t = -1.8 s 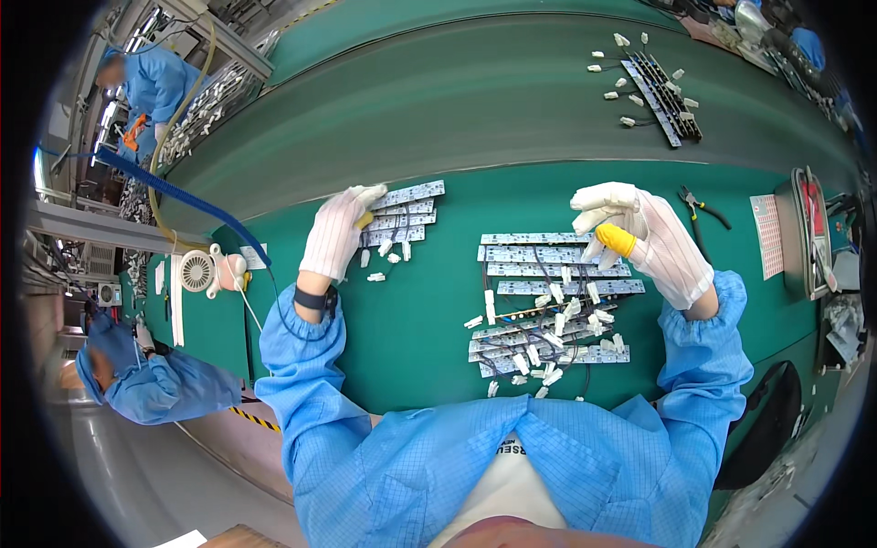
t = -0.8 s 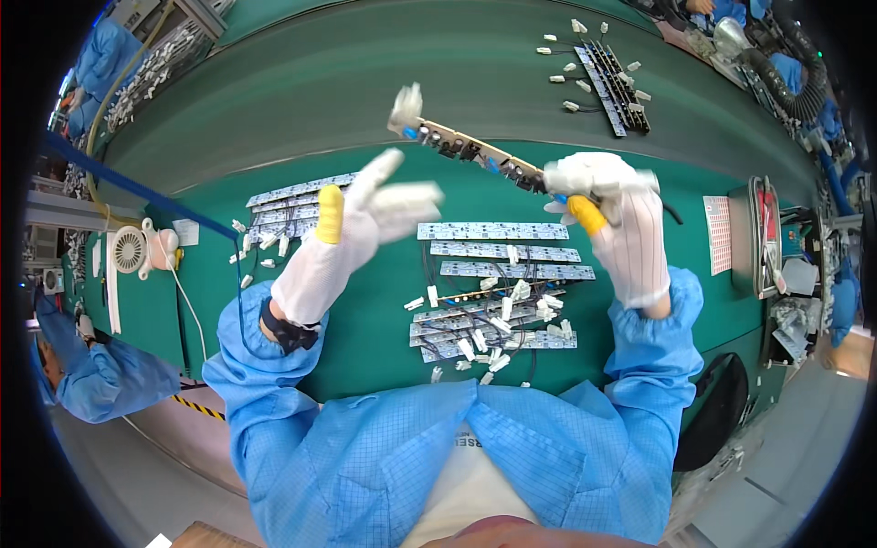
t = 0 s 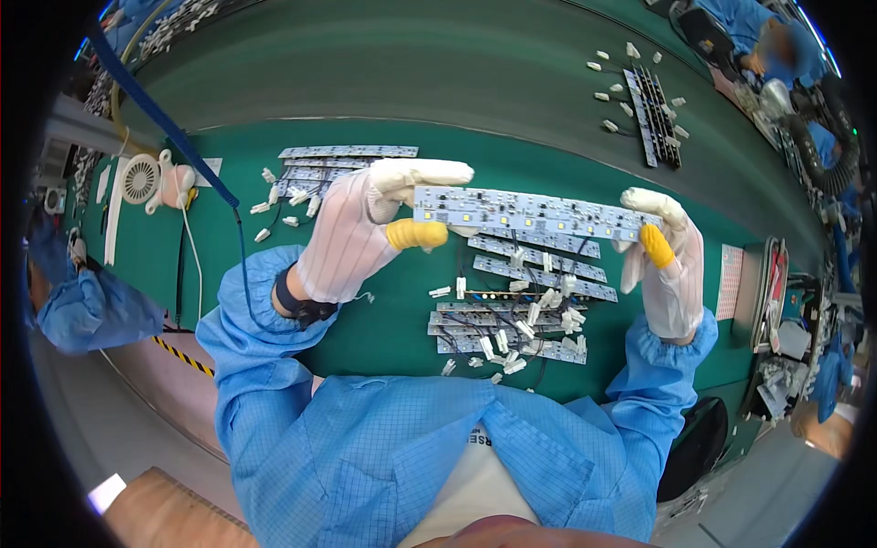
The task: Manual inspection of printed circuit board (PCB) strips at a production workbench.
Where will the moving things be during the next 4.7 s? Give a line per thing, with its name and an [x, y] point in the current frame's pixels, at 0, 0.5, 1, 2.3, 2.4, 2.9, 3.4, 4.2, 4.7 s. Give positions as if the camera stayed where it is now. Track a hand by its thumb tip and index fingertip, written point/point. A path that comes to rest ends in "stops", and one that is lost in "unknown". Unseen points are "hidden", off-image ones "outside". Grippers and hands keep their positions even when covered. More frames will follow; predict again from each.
white LED circuit board strip with wires: [534, 214] [532, 217] [533, 220] [540, 219] [538, 216] [531, 211] [526, 220] [549, 226] [526, 210]
left hand: [448, 238]/[451, 171] [442, 231]/[450, 171] [423, 206]/[437, 158] [413, 187]/[423, 145] [423, 204]/[433, 150] [428, 195]/[431, 141] [429, 222]/[433, 170] [404, 168]/[417, 130] [435, 203]/[432, 137]
right hand: [650, 225]/[627, 195] [672, 247]/[640, 199] [660, 255]/[645, 212] [656, 257]/[634, 214] [659, 252]/[635, 211] [663, 266]/[636, 216] [658, 240]/[632, 204] [662, 292]/[611, 227] [652, 226]/[628, 198]

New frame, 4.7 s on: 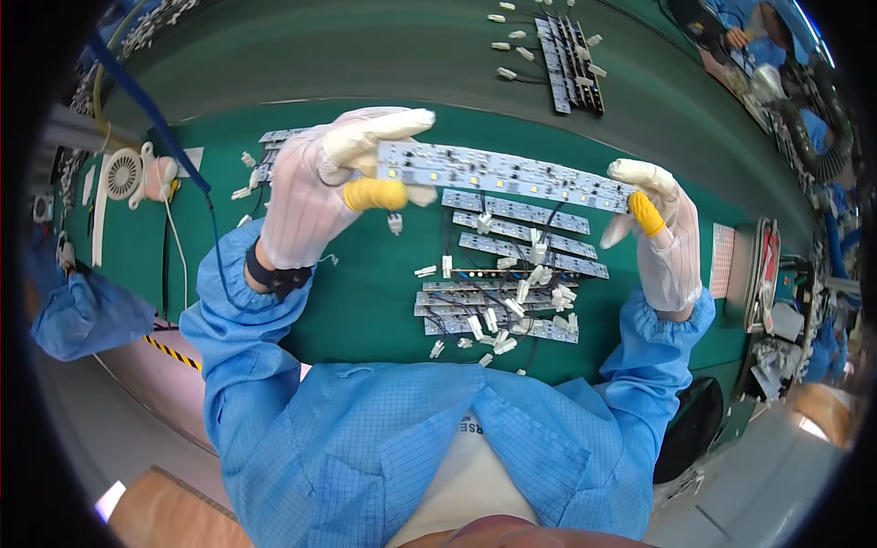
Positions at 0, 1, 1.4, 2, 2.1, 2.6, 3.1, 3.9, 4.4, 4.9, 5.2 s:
white LED circuit board strip with wires: [507, 173] [558, 177] [520, 157] [332, 114] [344, 117] [296, 69] [255, 30] stops
stack of wired circuit board strips: [274, 153] [274, 153] [274, 153] [274, 153] [337, 154] [288, 49] [286, 21] stops
bundle of wired circuit board strips: [569, 64] [569, 64] [569, 64] [569, 64] [569, 64] [569, 64] [569, 64] [548, 98] [519, 177] stops
white LED circuit board strip with wires: hidden hidden hidden hidden hidden hidden hidden hidden [535, 161] [531, 153] [557, 150]
left hand: [413, 173]/[409, 108] [379, 127]/[402, 120] [356, 121]/[423, 100] [270, 132]/[297, 95] [289, 157]/[312, 109] [275, 83]/[263, 63] [390, 93]/[392, 52] [369, 95]/[377, 68] [459, 236]/[480, 195] [430, 155]/[440, 117] [414, 155]/[437, 100]
right hand: [642, 196]/[616, 169] [677, 206]/[608, 165] [656, 209]/[603, 153] [565, 184]/[559, 155] [564, 174]/[556, 157] [575, 187]/[556, 156] [539, 110]/[575, 65] [580, 143]/[569, 108] [618, 177]/[598, 144] [589, 182]/[589, 156] [641, 190]/[638, 151]

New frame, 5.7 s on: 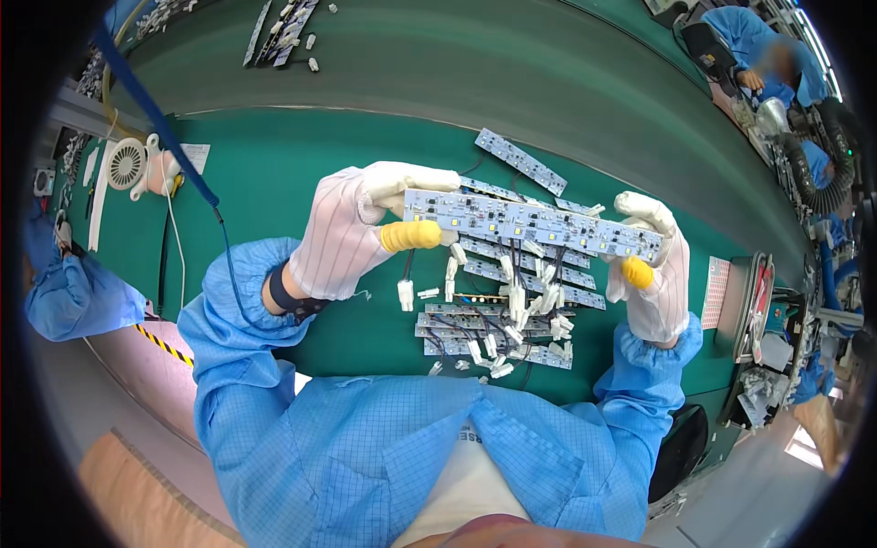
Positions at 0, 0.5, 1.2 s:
white LED circuit board strip with wires: [534, 223] [516, 231] [509, 222]
left hand: [445, 242]/[435, 186] [449, 244]/[447, 179] [443, 263]/[449, 187]
right hand: [629, 257]/[622, 208] [639, 244]/[620, 218] [659, 237]/[630, 197]

